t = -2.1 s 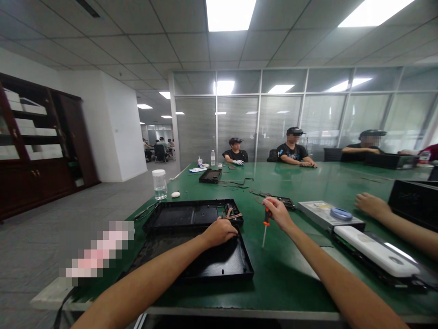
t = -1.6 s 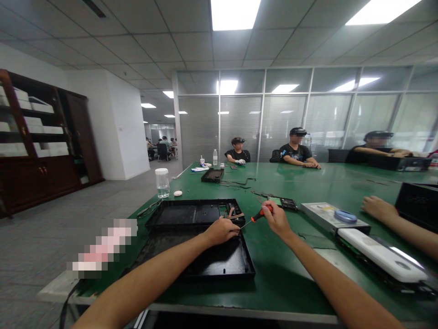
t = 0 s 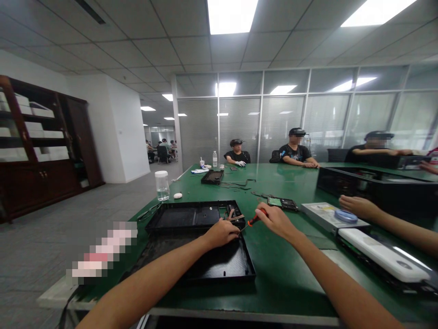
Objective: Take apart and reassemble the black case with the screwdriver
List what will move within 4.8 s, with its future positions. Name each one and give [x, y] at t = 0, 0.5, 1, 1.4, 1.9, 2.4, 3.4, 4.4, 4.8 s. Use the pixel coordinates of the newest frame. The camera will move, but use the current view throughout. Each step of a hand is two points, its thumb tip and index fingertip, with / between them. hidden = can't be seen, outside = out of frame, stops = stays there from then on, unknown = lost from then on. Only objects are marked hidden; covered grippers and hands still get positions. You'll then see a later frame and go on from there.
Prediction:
red and black screwdriver: [250, 222] [251, 222] [263, 202] [257, 197] [256, 304] [244, 238] [273, 211] [251, 219] [254, 218]
black case panel with brass bracket: [197, 260] [197, 260] [197, 260] [197, 260] [200, 266] [203, 234] [212, 218] [208, 214] [208, 214]
black case panel with ribbon cable: [194, 217] [194, 217] [194, 217] [194, 217] [194, 216] [190, 207] [197, 260] stops
left hand: [238, 237]/[241, 236] [237, 238]/[241, 236] [237, 237]/[239, 237] [240, 236]/[240, 230] [203, 232]/[202, 228] [205, 221]/[205, 215] [209, 243]/[206, 239] [212, 232]/[211, 232] [233, 229]/[233, 226]
right hand: [258, 212]/[257, 215] [257, 212]/[259, 217] [277, 195]/[271, 201] [258, 210]/[259, 207] [267, 302]/[261, 299] [248, 243]/[247, 241] [277, 215]/[278, 216] [249, 223]/[251, 230] [250, 221]/[255, 228]

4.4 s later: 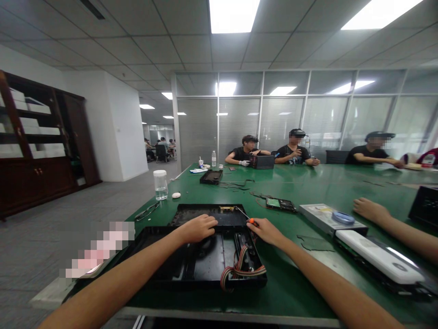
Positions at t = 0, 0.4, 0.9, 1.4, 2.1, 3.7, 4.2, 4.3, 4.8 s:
red and black screwdriver: [250, 220] [253, 219] [255, 219] [256, 217] [257, 213] [240, 212] [231, 193] [232, 193] [236, 203]
left hand: [211, 233]/[211, 234] [233, 230]/[232, 227] [237, 234]/[242, 230] [240, 235]/[242, 235] [238, 236]/[241, 237] [234, 229]/[237, 231] unknown
right hand: [248, 225]/[250, 231] [250, 222]/[254, 230] [252, 222]/[256, 230] [254, 221]/[257, 227] [257, 217]/[259, 216] [234, 200]/[243, 203] [227, 185]/[231, 188] [228, 186]/[232, 189] [229, 191]/[236, 191]

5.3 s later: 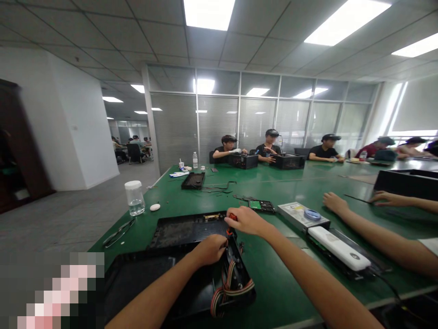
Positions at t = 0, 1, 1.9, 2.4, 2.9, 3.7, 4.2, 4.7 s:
red and black screwdriver: [229, 229] outside [239, 280] [249, 246] [249, 234] [251, 235] stops
black case panel with brass bracket: [190, 230] [198, 231] [189, 220] [185, 269] [186, 283] [184, 291] stops
black case panel with ribbon cable: [174, 285] [179, 284] [179, 265] [180, 242] stops
left hand: [223, 250]/[225, 250] [194, 245]/[195, 240] [184, 248]/[190, 245] [178, 318]/[179, 318] outside/[186, 328] [223, 261]/[222, 262] [226, 270]/[225, 271] [223, 270]/[222, 272]
right hand: [227, 220]/[230, 221] [245, 311]/[247, 309] [243, 271]/[239, 272] [252, 242]/[242, 232] [243, 235]/[242, 240] [246, 236]/[246, 241] stops

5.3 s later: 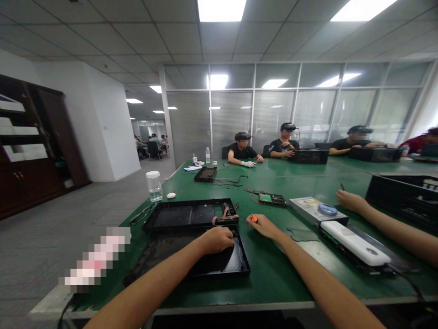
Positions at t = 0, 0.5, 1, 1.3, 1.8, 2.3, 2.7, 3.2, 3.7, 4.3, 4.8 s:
red and black screwdriver: [254, 219] [252, 215] [250, 211] [249, 217] [248, 221] [246, 222] [237, 221] [238, 220] [262, 197] [243, 295] [241, 271]
left hand: [232, 247]/[231, 247] [233, 233]/[231, 235] [233, 236]/[231, 239] [233, 235]/[236, 234] [235, 235]/[238, 232] [234, 235]/[237, 233] [233, 236]/[235, 234] [234, 236]/[237, 231] [234, 241]/[239, 235] [205, 225]/[201, 218] [193, 224]/[195, 218]

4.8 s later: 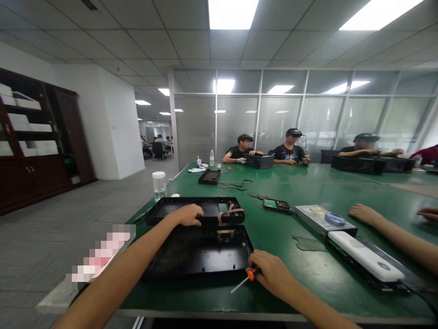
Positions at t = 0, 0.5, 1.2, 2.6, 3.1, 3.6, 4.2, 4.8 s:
red and black screwdriver: [249, 276] [250, 249] [251, 223] [260, 215] [254, 212] [255, 224] [251, 225] [242, 224]
black case panel with brass bracket: [198, 251] [203, 236] [210, 215] stops
black case panel with ribbon cable: [194, 211] [197, 240] [196, 248] [193, 254] stops
left hand: [201, 226]/[202, 220] [203, 271]/[203, 261] [212, 228]/[215, 217] [241, 234]/[243, 235] [238, 237]/[242, 236] [236, 237]/[241, 237] [236, 237]/[240, 238] [235, 238]/[237, 239]

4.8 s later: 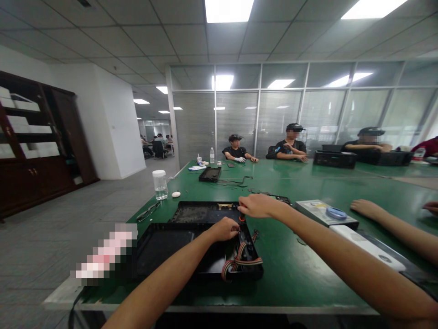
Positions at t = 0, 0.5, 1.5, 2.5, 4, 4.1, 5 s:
red and black screwdriver: [242, 219] [251, 217] [260, 233] [254, 252] [262, 218] stops
black case panel with brass bracket: [207, 213] [207, 213] [207, 213] [208, 201] [205, 258] [205, 258] [204, 261]
black case panel with ribbon cable: [193, 250] [193, 250] [193, 250] [202, 233] [198, 217] stops
left hand: [235, 233]/[238, 235] [236, 234]/[240, 234] [210, 243]/[204, 240] [210, 220]/[212, 216] [240, 240]/[241, 235] unknown
right hand: [237, 208]/[244, 206] [254, 206]/[262, 214] [256, 233]/[261, 238] [256, 250]/[250, 247] [258, 220]/[264, 226] [258, 220]/[264, 227] [258, 221]/[262, 223]

